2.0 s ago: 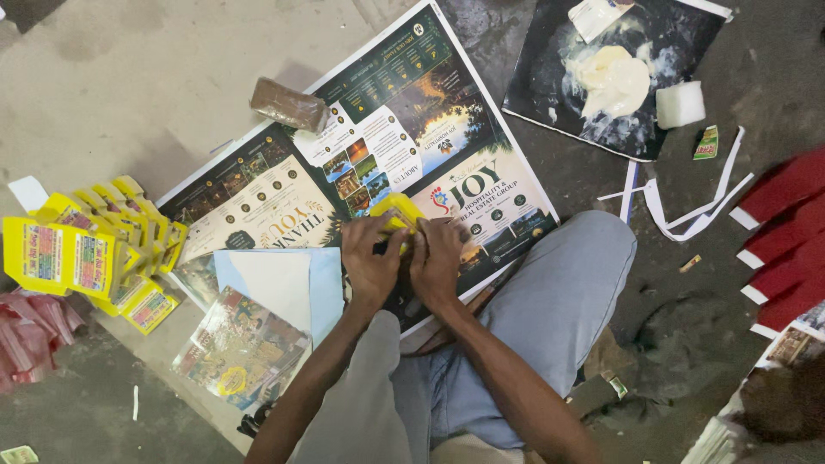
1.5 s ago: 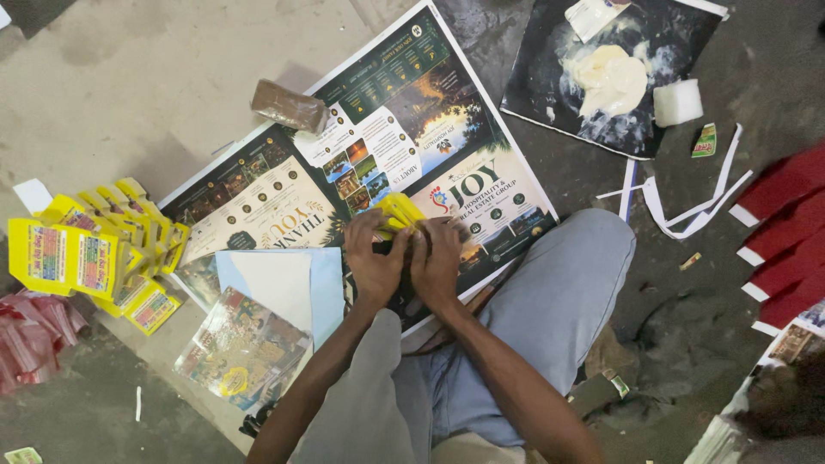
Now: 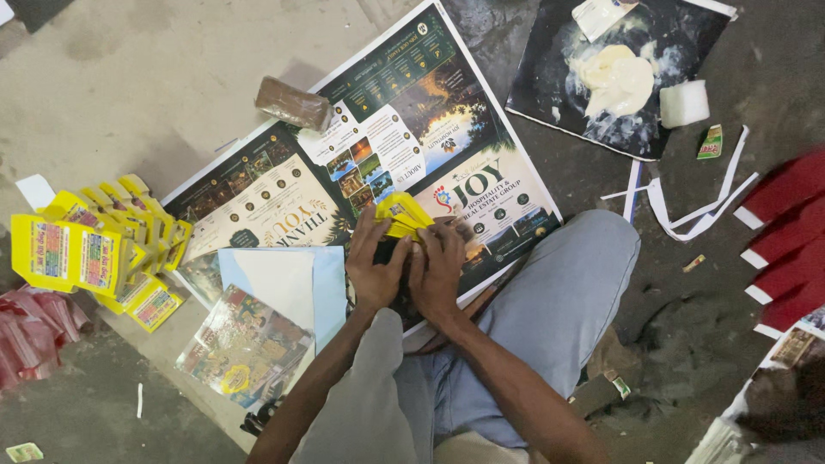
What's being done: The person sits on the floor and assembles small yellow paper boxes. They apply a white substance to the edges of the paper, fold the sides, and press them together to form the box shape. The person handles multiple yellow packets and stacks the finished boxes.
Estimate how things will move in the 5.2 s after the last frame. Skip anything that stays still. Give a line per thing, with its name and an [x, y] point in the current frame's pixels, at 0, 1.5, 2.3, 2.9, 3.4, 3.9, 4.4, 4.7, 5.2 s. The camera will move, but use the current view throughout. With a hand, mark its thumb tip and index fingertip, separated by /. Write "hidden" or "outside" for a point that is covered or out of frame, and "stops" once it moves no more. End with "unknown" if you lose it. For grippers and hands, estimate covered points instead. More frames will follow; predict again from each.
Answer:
left hand: [406, 240]/[388, 221] [410, 237]/[390, 215] [410, 240]/[390, 216] [408, 241]/[390, 217] [405, 245]/[387, 218] [409, 241]/[389, 217] [410, 233]/[391, 208] [409, 231]/[389, 207] [407, 227]/[388, 200]
right hand: [417, 247]/[422, 230] [421, 235]/[423, 223] [421, 233]/[422, 226] [420, 238]/[423, 224] [412, 257]/[419, 228] [419, 232]/[421, 221] [421, 222]/[422, 215] [419, 219]/[423, 211] [417, 215]/[419, 207]

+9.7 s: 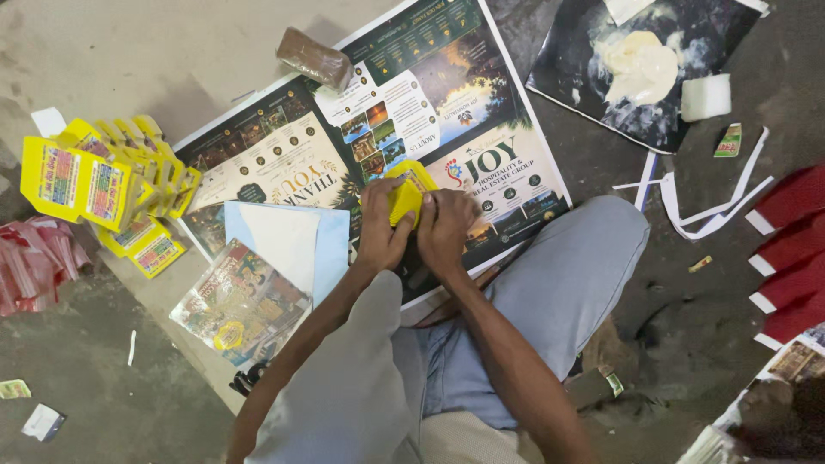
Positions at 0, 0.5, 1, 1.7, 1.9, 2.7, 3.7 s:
left hand: [411, 212]/[399, 182] [411, 220]/[400, 190] [419, 223]/[402, 192] [414, 225]/[404, 194] [407, 230]/[402, 196] [410, 220]/[401, 192] [414, 221]/[404, 189]
right hand: [427, 199]/[430, 194] [427, 216]/[433, 202] [433, 214]/[434, 204] [431, 217]/[435, 202] [424, 226]/[432, 205] [430, 212]/[433, 201] [431, 210]/[435, 200]

